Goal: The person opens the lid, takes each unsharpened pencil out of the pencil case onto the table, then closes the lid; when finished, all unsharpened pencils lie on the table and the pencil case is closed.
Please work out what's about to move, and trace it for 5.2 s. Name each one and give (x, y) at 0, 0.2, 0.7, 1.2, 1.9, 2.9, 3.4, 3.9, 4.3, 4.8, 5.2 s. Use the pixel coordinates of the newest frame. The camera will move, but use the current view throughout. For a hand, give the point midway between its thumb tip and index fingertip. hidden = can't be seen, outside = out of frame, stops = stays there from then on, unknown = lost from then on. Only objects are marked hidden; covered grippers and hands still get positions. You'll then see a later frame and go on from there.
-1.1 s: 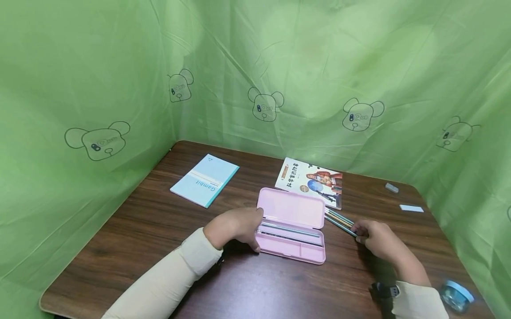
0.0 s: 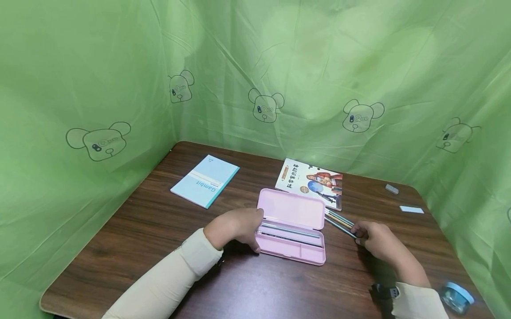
blue striped unsharpened pencil: (291, 238) (291, 238) (291, 238) (291, 238) (290, 238) (290, 239) (311, 221) (361, 214) (355, 227) stops
right hand: (357, 240) (357, 240) (336, 231) (294, 241) (290, 245) (291, 243) (314, 226) (363, 219) (356, 228) (352, 230) (352, 231)

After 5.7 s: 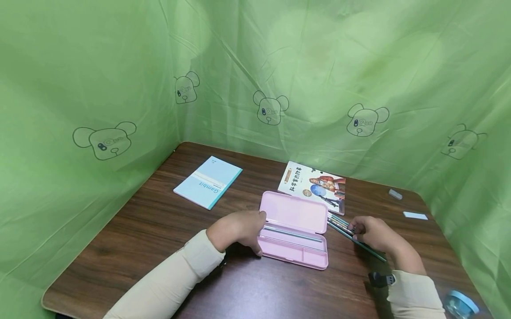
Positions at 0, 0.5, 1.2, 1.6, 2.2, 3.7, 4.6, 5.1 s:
blue striped unsharpened pencil: (293, 236) (293, 236) (293, 236) (293, 236) (293, 236) (358, 215) (357, 237) (358, 238)
right hand: (354, 236) (354, 237) (354, 237) (340, 230) (301, 251) (362, 225) (365, 244) (365, 244)

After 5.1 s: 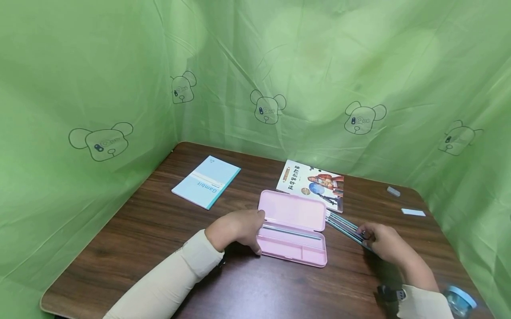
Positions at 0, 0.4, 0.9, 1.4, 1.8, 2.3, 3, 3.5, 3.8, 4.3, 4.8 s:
right hand: (364, 241) (364, 242) (364, 241) (364, 241) (364, 241) (363, 242) (362, 241) (365, 241) (357, 239) (304, 249) (301, 248)

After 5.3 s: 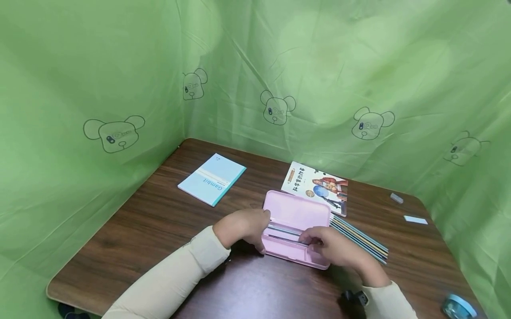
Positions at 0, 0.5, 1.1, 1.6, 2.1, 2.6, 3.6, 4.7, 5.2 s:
dark blue unsharpened pencil: (297, 242) (331, 233) (357, 243) (357, 247) stops
teal striped unsharpened pencil: (296, 233) (296, 233) (296, 233) (296, 233) (296, 233) (295, 233) hidden (358, 240) (357, 244)
right hand: (307, 248) (341, 241) (375, 257) (365, 258) (357, 252) (304, 241) (296, 248) (367, 246) (360, 249)

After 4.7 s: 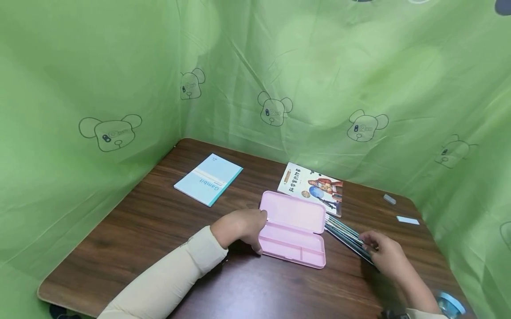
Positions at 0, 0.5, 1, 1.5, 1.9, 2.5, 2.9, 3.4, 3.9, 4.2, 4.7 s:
pink pencil case with hinged lid: (292, 229) (292, 229) (292, 229) (292, 229) (293, 227) (290, 239) stops
left hand: (260, 242) (260, 242) (260, 242) (260, 241) (260, 241) (261, 233) (298, 228) (291, 229) (288, 231) stops
right hand: (361, 245) (355, 248) (354, 250) (331, 218) (321, 206) (313, 239) (297, 228) stops

